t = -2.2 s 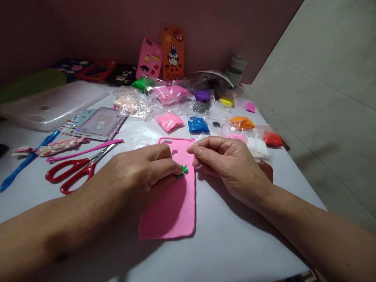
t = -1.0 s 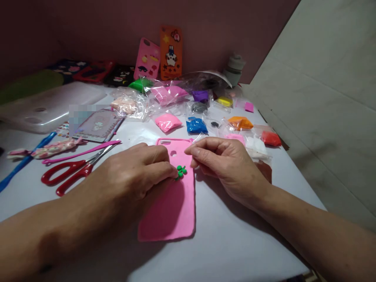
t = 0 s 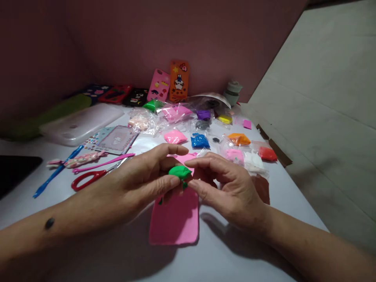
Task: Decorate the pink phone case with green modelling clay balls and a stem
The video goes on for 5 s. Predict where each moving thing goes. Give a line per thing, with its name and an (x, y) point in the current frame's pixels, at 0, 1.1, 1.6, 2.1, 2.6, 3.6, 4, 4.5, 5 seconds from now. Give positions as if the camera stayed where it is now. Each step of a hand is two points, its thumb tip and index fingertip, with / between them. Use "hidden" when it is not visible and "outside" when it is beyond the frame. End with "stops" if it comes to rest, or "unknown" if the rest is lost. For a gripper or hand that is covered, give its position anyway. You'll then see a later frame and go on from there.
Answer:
green clay lump: (179, 172) (185, 175) (185, 182) (188, 180) (173, 187) (162, 191) (148, 166) stops
left hand: (180, 176)/(197, 160) (186, 174)/(188, 182) (192, 186)/(192, 189) (197, 183)/(194, 181) (186, 190)/(181, 192) (190, 177)/(196, 184) (181, 164)/(182, 163) (179, 163)/(181, 167) (178, 163)/(178, 168)
right hand: (190, 182)/(182, 172) (189, 182)/(185, 177) (195, 184)/(194, 191) (192, 184)/(185, 182) (195, 174)/(197, 177) (182, 189)/(183, 175) (192, 161)/(188, 169) (190, 172)/(201, 179) (195, 167)/(193, 170)

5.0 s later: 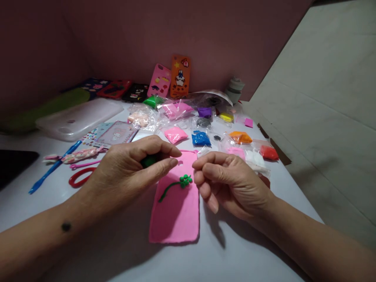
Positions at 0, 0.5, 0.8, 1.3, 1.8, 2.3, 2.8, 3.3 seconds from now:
green clay lump: (149, 161) (150, 161) (150, 162) (150, 162) (150, 162) (151, 163) (158, 183) (158, 173)
small green clay ball: (200, 167) (201, 167) (207, 167) (210, 164) (200, 167) (200, 167) (190, 179) (184, 180)
left hand: (179, 160)/(179, 165) (181, 159)/(182, 165) (180, 158)/(181, 164) (176, 160)/(180, 164) (178, 159)/(181, 163) (179, 162)/(182, 166) (186, 176)/(192, 180) (180, 174)/(183, 185)
right hand: (197, 164)/(195, 167) (196, 171)/(192, 153) (204, 159)/(200, 167) (212, 154)/(205, 169) (197, 168)/(194, 154) (198, 166)/(194, 151) (187, 176)/(181, 157) (194, 161)/(194, 160)

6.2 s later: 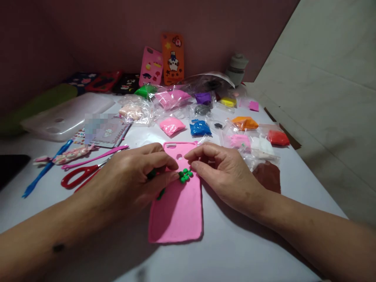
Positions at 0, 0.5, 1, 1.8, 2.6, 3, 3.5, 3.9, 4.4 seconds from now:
green clay lump: hidden (168, 159) (177, 177) (175, 166) (179, 177) (168, 176) (159, 186) (158, 169) (157, 170)
small green clay ball: hidden hidden hidden hidden hidden hidden (200, 149) (186, 173) hidden
right hand: (193, 163)/(183, 162) (196, 167)/(181, 156) (188, 179)/(181, 179) (190, 169)/(174, 156) (189, 182)/(171, 177) (191, 179)/(179, 190) (192, 155)/(197, 165) (178, 167)/(189, 184) (174, 175)/(183, 187)

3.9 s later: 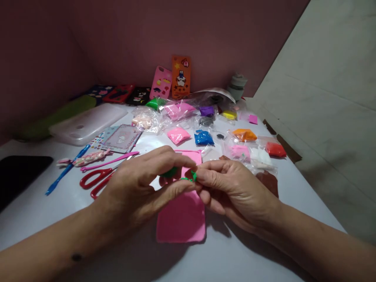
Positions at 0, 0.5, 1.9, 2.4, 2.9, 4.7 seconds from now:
green clay lump: (170, 172) (170, 173) (168, 156) (167, 154) hidden hidden
small green clay ball: (194, 176) hidden (205, 166) (205, 167) hidden (203, 164)
left hand: (189, 175)/(195, 169) (194, 177)/(202, 167) (189, 164)/(184, 170) (189, 163)/(184, 167) (185, 160)/(187, 161) (182, 176)/(175, 185)
right hand: (189, 170)/(196, 186) (185, 177)/(192, 188) (198, 155)/(196, 164) (200, 158)/(200, 167) (200, 160)/(198, 169) (199, 160)/(200, 160)

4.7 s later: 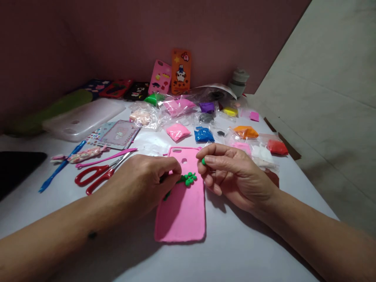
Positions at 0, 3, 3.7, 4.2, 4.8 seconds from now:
small green clay ball: (203, 161) hidden (184, 185) stops
left hand: (181, 174)/(174, 183) (183, 181)/(180, 189) (176, 183)/(176, 193) (179, 181)/(175, 195) (175, 182)/(184, 197)
right hand: (199, 157)/(200, 157) (200, 149)/(196, 163) (199, 150)/(196, 164) (199, 150)/(196, 163) (203, 158)/(200, 153)

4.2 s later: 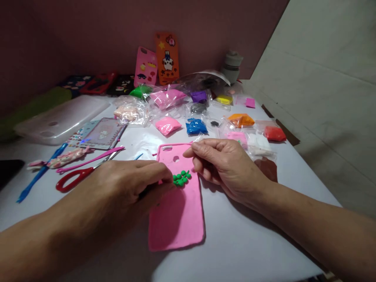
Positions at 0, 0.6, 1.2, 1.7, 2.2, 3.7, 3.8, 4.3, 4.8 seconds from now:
green clay lump: hidden (144, 186) (138, 166) (159, 176) (163, 191) (161, 179) (157, 175) (157, 177) (155, 182)
left hand: (168, 178)/(166, 194) (164, 181)/(174, 195) (167, 171)/(172, 175) (170, 190)/(187, 146) (170, 199)/(182, 154) (176, 190)/(166, 196) (173, 188)/(165, 193) (173, 182)/(164, 201) (178, 188)/(165, 203)
right hand: (188, 143)/(185, 158) (192, 152)/(190, 147) (188, 144)/(191, 153) (175, 182)/(155, 160) (173, 190)/(160, 197) (177, 179)/(178, 182) (170, 174)/(173, 173) (174, 181)/(162, 187) (172, 189)/(157, 189)

